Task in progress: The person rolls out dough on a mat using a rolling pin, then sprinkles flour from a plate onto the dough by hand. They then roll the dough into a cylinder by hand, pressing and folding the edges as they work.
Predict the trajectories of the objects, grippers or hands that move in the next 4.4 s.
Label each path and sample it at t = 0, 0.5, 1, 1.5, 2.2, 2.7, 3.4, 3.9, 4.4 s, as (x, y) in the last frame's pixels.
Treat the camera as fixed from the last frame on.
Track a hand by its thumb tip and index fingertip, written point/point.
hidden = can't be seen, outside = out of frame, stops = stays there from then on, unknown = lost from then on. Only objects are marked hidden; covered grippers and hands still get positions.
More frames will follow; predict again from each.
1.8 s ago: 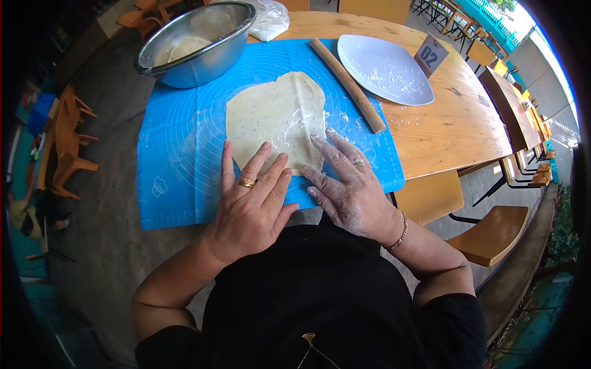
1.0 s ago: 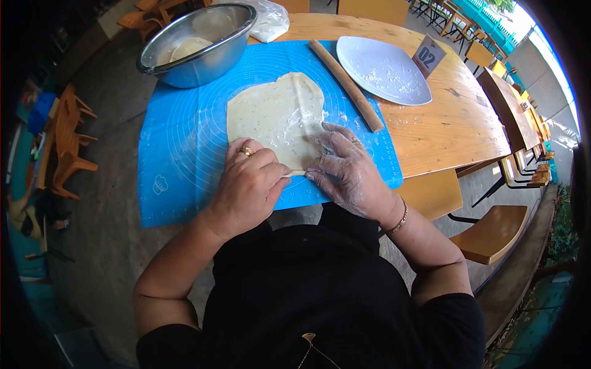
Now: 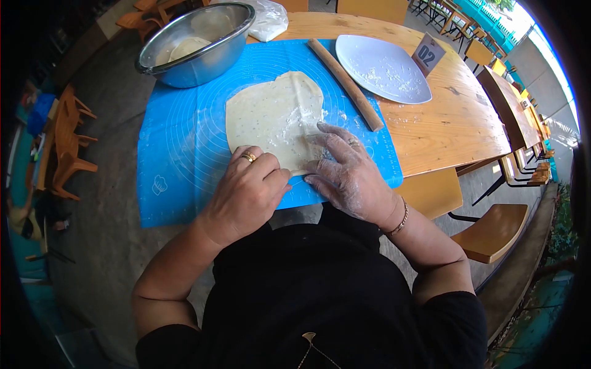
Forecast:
left hand: (287, 184)/(286, 177) (287, 181)/(287, 169) (284, 182)/(290, 169) (280, 182)/(281, 169) (282, 179)/(279, 170) (295, 178)/(289, 174) (293, 170)/(290, 161) (291, 202)/(289, 169) (283, 184)/(284, 166)
right hand: (313, 176)/(313, 165) (309, 180)/(308, 167) (312, 176)/(310, 162) (309, 180)/(304, 165) (323, 173)/(321, 158) (316, 175)/(316, 162) (314, 172)/(311, 157) (319, 173)/(312, 158) (317, 165)/(315, 151)

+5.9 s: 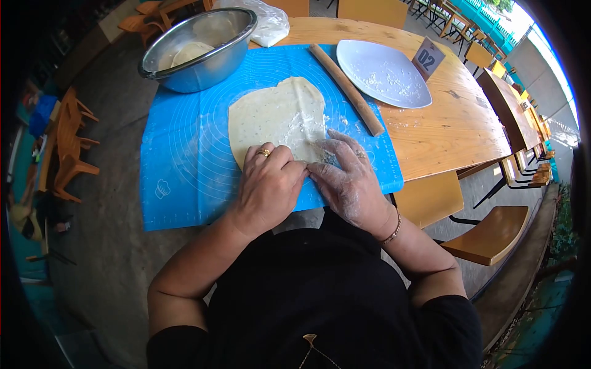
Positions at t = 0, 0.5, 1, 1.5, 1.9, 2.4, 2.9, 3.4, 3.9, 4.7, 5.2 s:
left hand: (304, 172)/(302, 165) (306, 170)/(302, 165) (300, 172)/(297, 167) (295, 175)/(292, 169) (289, 178)/(284, 168) (281, 181)/(278, 172) (284, 182)/(277, 177) (293, 182)/(290, 161) (303, 201)/(283, 160) (285, 169)/(282, 164) (286, 171)/(284, 162)
right hand: (317, 176)/(313, 163) (319, 169)/(315, 154) (313, 175)/(306, 159) (313, 167)/(311, 154) (313, 166)/(315, 153) (314, 171)/(313, 159) (317, 167)/(320, 156) (315, 172)/(310, 153) (316, 166)/(309, 149) (318, 167)/(317, 158) (317, 161)/(318, 152)

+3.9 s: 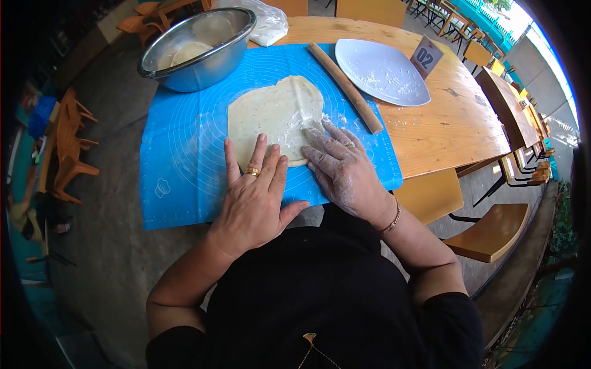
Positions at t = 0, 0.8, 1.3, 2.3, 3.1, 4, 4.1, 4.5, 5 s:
left hand: (302, 198)/(283, 158) (285, 166)/(282, 162) (285, 169)/(284, 160) (290, 165)/(289, 153) (292, 164)/(294, 148) (291, 159)/(285, 153) (290, 156)/(285, 151) (290, 156)/(285, 148) (303, 171)/(307, 148)
right hand: (316, 164)/(308, 146) (318, 164)/(317, 155) (316, 159)/(317, 149) (312, 153)/(312, 145) (312, 154)/(315, 142) (312, 154)/(318, 141) (312, 153)/(319, 143) (313, 153)/(319, 142) (317, 154)/(317, 138)

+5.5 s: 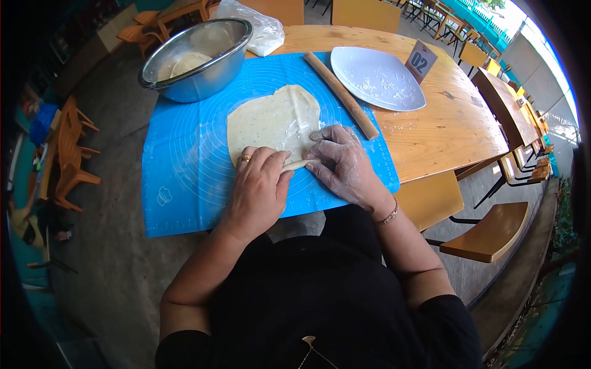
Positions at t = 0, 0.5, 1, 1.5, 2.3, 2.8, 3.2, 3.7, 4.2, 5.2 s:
left hand: (289, 169)/(287, 154) (291, 172)/(287, 166) (297, 178)/(290, 171) (293, 173)/(287, 162) (286, 182)/(280, 172) (290, 183)/(288, 167) (282, 187)/(277, 181) (277, 179)/(274, 171) (290, 185)/(291, 173) (299, 210)/(293, 173)
right hand: (311, 164)/(313, 152) (307, 167)/(310, 155) (309, 172)/(307, 157) (311, 168)/(309, 156) (312, 164)/(312, 154) (309, 170)/(311, 154) (311, 171)/(311, 152) (312, 165)/(311, 155) (317, 169)/(313, 157) (308, 209)/(300, 171)

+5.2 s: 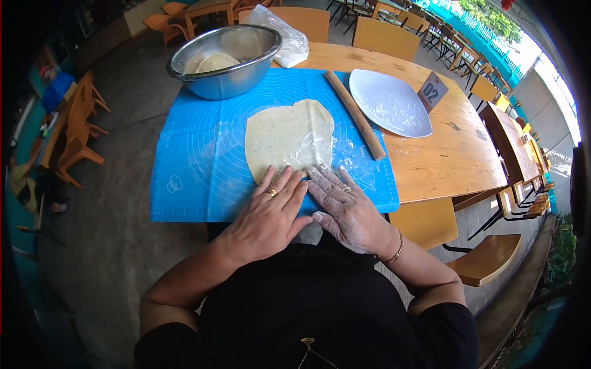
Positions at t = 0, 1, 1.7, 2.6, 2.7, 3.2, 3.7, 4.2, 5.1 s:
flattened sheet of dough: (289, 141) (288, 137) (289, 134) stops
left hand: (304, 216)/(304, 180) (308, 218)/(291, 166) (306, 209)/(283, 161) (282, 175)/(272, 150) (279, 177)/(275, 152) (274, 172)/(276, 157) (271, 164)/(266, 149) (282, 169)/(282, 157) (312, 217)/(294, 160)
right hand: (314, 215)/(310, 179) (308, 193)/(312, 156) (307, 181)/(314, 148) (303, 163)/(306, 136) (306, 169)/(309, 140) (304, 160)/(303, 137) (334, 152)/(325, 132) (310, 159)/(300, 143) (304, 182)/(300, 151)

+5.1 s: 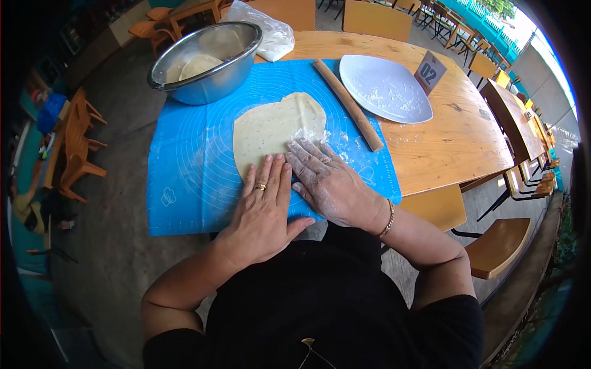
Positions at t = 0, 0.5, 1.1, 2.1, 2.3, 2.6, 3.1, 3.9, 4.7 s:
flattened sheet of dough: (278, 133) (278, 126) (277, 129) (267, 129) (269, 129) (267, 127) (272, 125) (278, 122) (277, 125)
left hand: (308, 219)/(284, 161) (293, 184)/(269, 143) (287, 197)/(236, 120) (198, 134)/(226, 125) (201, 132)/(227, 125) (256, 170)/(254, 126) (275, 166)/(261, 137) (272, 150)/(272, 139) (263, 166)/(263, 151)
right hand: (296, 183)/(290, 151) (288, 157)/(284, 131) (275, 181)/(264, 147) (243, 200)/(236, 155) (234, 176)/(236, 139) (281, 180)/(285, 138) (298, 136)/(299, 114) (288, 146)/(287, 139) (313, 142)/(311, 132)

